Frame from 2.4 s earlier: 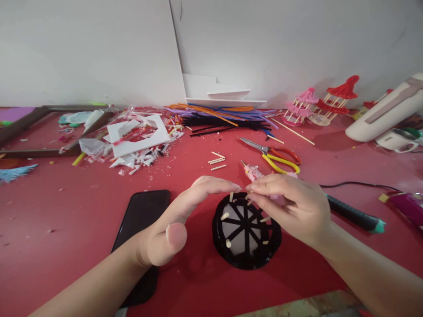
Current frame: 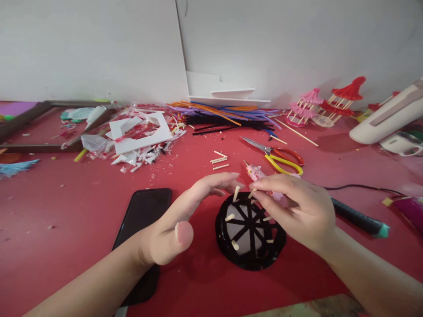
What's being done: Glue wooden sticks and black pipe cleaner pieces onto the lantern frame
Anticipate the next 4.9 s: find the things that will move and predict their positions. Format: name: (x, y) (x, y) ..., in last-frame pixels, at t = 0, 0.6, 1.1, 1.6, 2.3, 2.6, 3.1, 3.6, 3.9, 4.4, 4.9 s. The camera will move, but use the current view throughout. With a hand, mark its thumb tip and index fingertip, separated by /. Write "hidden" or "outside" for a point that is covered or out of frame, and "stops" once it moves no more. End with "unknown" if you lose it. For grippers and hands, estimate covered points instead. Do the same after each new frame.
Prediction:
left hand: (172, 241)/(235, 179) (185, 233)/(233, 173) (184, 230)/(236, 177) (186, 231)/(238, 178) (184, 231)/(237, 178) (183, 230)/(235, 176) (190, 239)/(240, 179) (187, 234)/(239, 180) (185, 236)/(237, 177) (181, 238)/(239, 186) (174, 236)/(239, 191)

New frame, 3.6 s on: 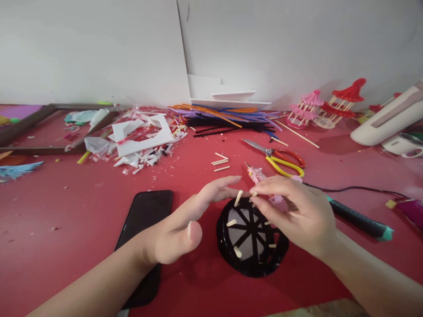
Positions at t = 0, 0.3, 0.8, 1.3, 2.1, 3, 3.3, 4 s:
left hand: (190, 237)/(240, 182) (187, 239)/(238, 179) (183, 241)/(241, 188) (177, 238)/(240, 193) (180, 238)/(238, 196) (178, 238)/(238, 191) (177, 241)/(238, 189) (192, 238)/(239, 181)

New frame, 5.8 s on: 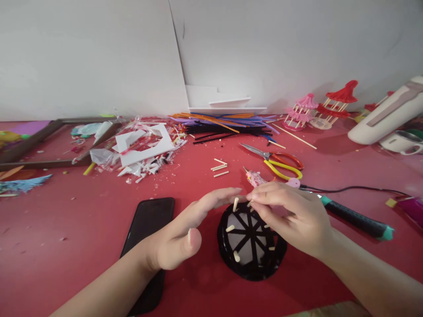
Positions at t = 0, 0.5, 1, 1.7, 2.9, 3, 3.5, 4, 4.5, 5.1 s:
right hand: (257, 203)/(253, 204) (255, 202)/(252, 202) (256, 201)/(252, 197) (261, 202)/(253, 204) (256, 202)/(251, 203) (255, 201)/(252, 202) (256, 201)/(254, 204) (257, 204)/(254, 195) (261, 202)/(249, 202) (260, 200)/(253, 200)

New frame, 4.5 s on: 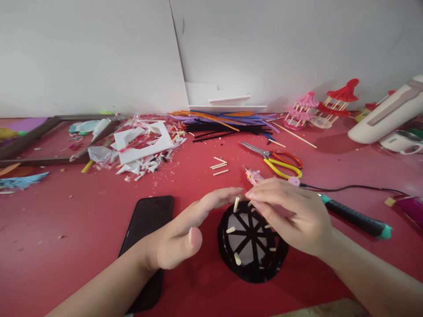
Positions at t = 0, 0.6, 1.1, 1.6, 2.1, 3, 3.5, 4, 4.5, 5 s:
left hand: (193, 237)/(239, 192) (195, 239)/(240, 192) (194, 243)/(240, 195) (194, 246)/(241, 195) (195, 240)/(241, 194) (195, 240)/(243, 194) (200, 239)/(243, 191) (188, 185)/(189, 205) (198, 246)/(217, 197) (242, 193)/(251, 198)
right hand: (261, 201)/(248, 201) (260, 198)/(253, 198) (265, 200)/(260, 198) (259, 207)/(252, 207) (259, 206)/(249, 209) (257, 204)/(249, 204) (270, 211)/(257, 187) (295, 177)/(296, 188) (262, 209)/(247, 194) (260, 205)/(248, 198)

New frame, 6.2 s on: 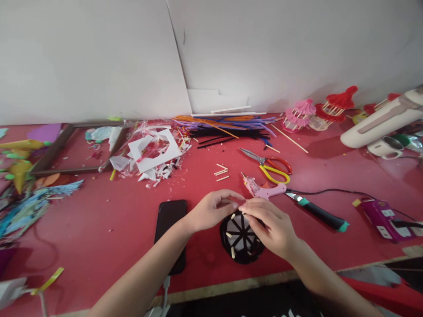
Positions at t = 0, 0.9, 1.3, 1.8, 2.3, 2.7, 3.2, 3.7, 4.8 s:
right hand: (252, 216)/(240, 213) (250, 213)/(243, 211) (251, 213)/(245, 213) (251, 216)/(245, 222) (248, 218)/(241, 209) (250, 218)/(241, 211) (253, 216)/(245, 216) (251, 216)/(243, 220) (249, 217)/(242, 212)

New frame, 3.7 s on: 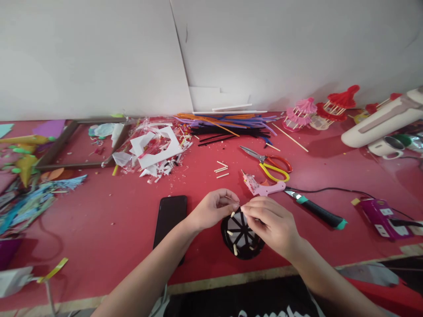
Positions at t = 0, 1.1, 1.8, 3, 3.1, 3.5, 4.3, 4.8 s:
round black spoked lantern frame: (243, 232) (243, 232) (243, 233) (243, 233) (243, 233) (243, 233) (244, 233) (237, 218)
short wooden stick: (243, 210) (243, 210) (243, 210) (245, 210) (245, 210) (244, 211) (242, 212) (224, 208)
left hand: (244, 208)/(238, 204) (243, 207)/(237, 198) (242, 207)/(235, 200) (241, 208)/(238, 202) (241, 208)/(238, 202) (241, 207)/(238, 201) (242, 210)/(238, 203) (224, 208)/(219, 203)
right hand: (250, 212)/(242, 215) (248, 213)/(241, 207) (248, 211)/(240, 210) (250, 211)/(241, 205) (250, 211)/(241, 205) (248, 212)/(239, 204) (277, 204)/(261, 186) (273, 195)/(262, 184)

